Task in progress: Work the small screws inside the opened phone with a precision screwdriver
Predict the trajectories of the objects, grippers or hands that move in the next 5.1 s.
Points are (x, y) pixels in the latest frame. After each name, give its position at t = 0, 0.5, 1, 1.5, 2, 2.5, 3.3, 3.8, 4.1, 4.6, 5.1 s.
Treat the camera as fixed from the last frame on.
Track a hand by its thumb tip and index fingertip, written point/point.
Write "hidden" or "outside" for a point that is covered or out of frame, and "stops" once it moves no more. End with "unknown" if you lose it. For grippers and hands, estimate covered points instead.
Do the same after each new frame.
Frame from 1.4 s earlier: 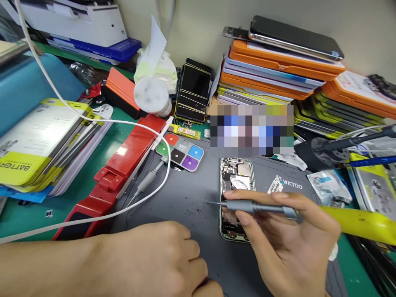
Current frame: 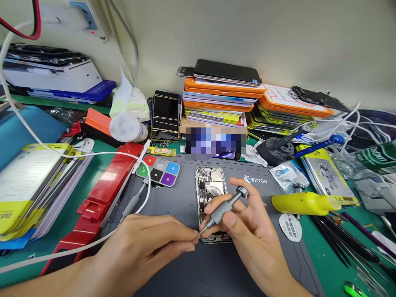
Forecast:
grey precision screwdriver: (223, 210) (220, 211) (219, 208) (221, 208) (219, 208) (218, 209) (217, 211) (217, 212) (219, 209) (234, 208) (227, 208)
left hand: (193, 242)/(199, 245) (188, 240)/(199, 246) (186, 239)/(201, 240) (185, 237)/(202, 238) (186, 238)/(198, 239) (187, 239)/(197, 242) (187, 243)/(202, 243) (190, 241)/(202, 246) (191, 241)/(203, 242) (193, 272)/(181, 281) (193, 275)/(175, 283)
right hand: (229, 207)/(229, 181) (227, 206)/(226, 181) (224, 205)/(225, 180) (225, 206)/(228, 181) (222, 206)/(226, 182) (222, 206)/(224, 182) (220, 205)/(222, 181) (219, 206)/(222, 183) (224, 202)/(225, 179) (228, 211)/(243, 190) (220, 212)/(228, 190)

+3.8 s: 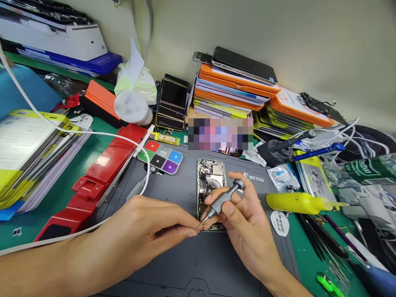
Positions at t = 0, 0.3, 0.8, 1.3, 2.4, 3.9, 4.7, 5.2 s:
grey precision screwdriver: (222, 202) (224, 200) (240, 201) (232, 199) (223, 204) (245, 156) (254, 142) (259, 197)
left hand: (192, 228)/(205, 233) (193, 227)/(206, 229) (193, 256)/(178, 263) (191, 259)/(173, 264) (184, 261)/(176, 267) (152, 207)/(163, 215) (173, 204)/(175, 210) (184, 211)/(165, 229)
right hand: (225, 197)/(228, 176) (230, 194)/(231, 172) (230, 203)/(255, 183) (221, 204)/(239, 182) (235, 217)/(233, 193) (237, 155)/(233, 126) (247, 148)/(250, 120) (249, 201)/(266, 181)

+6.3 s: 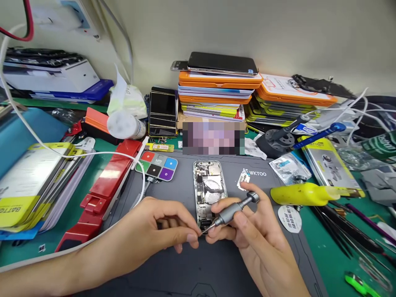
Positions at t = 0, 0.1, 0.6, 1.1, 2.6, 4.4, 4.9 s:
grey precision screwdriver: (230, 212) (229, 212) (229, 214) (225, 213) hidden hidden (210, 207)
left hand: (198, 234)/(199, 240) (198, 233)/(199, 240) (194, 233)/(198, 241) (197, 241)/(199, 243) (182, 211)/(179, 223) (187, 217)/(183, 227) (185, 218)/(182, 229)
right hand: (240, 204)/(240, 184) (239, 204)/(238, 184) (235, 210)/(241, 188) (231, 206)/(235, 184) unknown

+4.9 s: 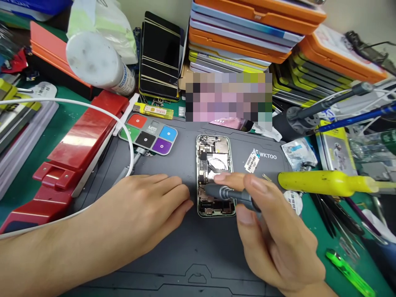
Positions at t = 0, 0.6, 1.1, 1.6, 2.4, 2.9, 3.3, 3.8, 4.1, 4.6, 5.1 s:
grey precision screwdriver: (226, 193) (227, 195) (227, 194) (228, 195) (288, 198) (270, 190) (263, 186) (257, 188) (255, 192) (247, 219) (235, 210)
left hand: (187, 200)/(181, 211) (210, 244)/(211, 238) (205, 248)/(212, 223) (208, 243)/(216, 221) (192, 232)/(219, 220) (194, 232)/(217, 206) (192, 226)/(215, 207) (193, 232)/(207, 214) (194, 233)/(201, 221) (188, 200)/(194, 205) (187, 199)/(187, 205)
right hand: (240, 209)/(247, 176) (232, 210)/(244, 181) (232, 211)/(238, 183) (233, 208)/(234, 189) (268, 206)/(352, 177) (260, 197)/(322, 162) (258, 194)/(296, 156) (256, 195)/(282, 155) (254, 198)/(283, 159) (236, 219)/(287, 205) (233, 215)/(257, 197)

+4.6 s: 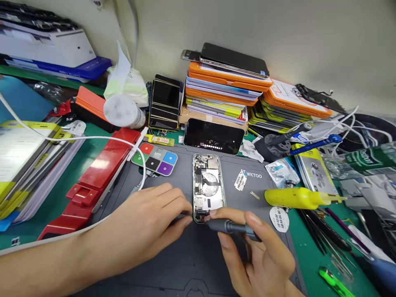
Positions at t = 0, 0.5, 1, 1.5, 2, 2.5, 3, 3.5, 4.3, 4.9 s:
grey precision screwdriver: (229, 227) (221, 220) (210, 227) (210, 226) (230, 218) (229, 218) (224, 212) (223, 213) (224, 216) (212, 229)
left hand: (185, 214)/(191, 219) (185, 214)/(185, 220) (183, 215)/(183, 224) (182, 216)/(183, 224) (190, 224)/(198, 215) (187, 222)/(188, 229) (186, 218)/(187, 222) (186, 218)/(187, 224) (183, 223)/(186, 229) (177, 220)/(177, 234)
right hand: (225, 231)/(246, 210) (223, 228)/(230, 206) (217, 231)/(208, 214) (222, 238)/(221, 217) (227, 225)/(248, 199) (227, 226)/(248, 201) (226, 221)/(238, 193) (222, 223)/(233, 193) (222, 225)/(232, 197) (214, 231)/(203, 228)

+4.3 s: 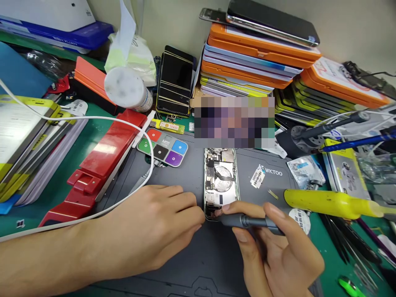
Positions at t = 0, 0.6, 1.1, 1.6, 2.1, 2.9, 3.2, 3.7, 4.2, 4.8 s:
grey precision screwdriver: (245, 221) (229, 235) (238, 229) (245, 227) (252, 226) (248, 220) (249, 218) (238, 233) (255, 225) (260, 237)
left hand: (194, 221)/(196, 228) (187, 218)/(187, 233) (194, 219)/(195, 228) (197, 220)/(201, 229) (198, 222)/(198, 227) (198, 220)/(198, 226) (198, 219)/(196, 226) (197, 219)/(199, 225) (196, 220)/(197, 227) (196, 226)/(201, 235)
right hand: (237, 227)/(264, 203) (231, 236)/(220, 233) (241, 242)/(259, 221) unknown

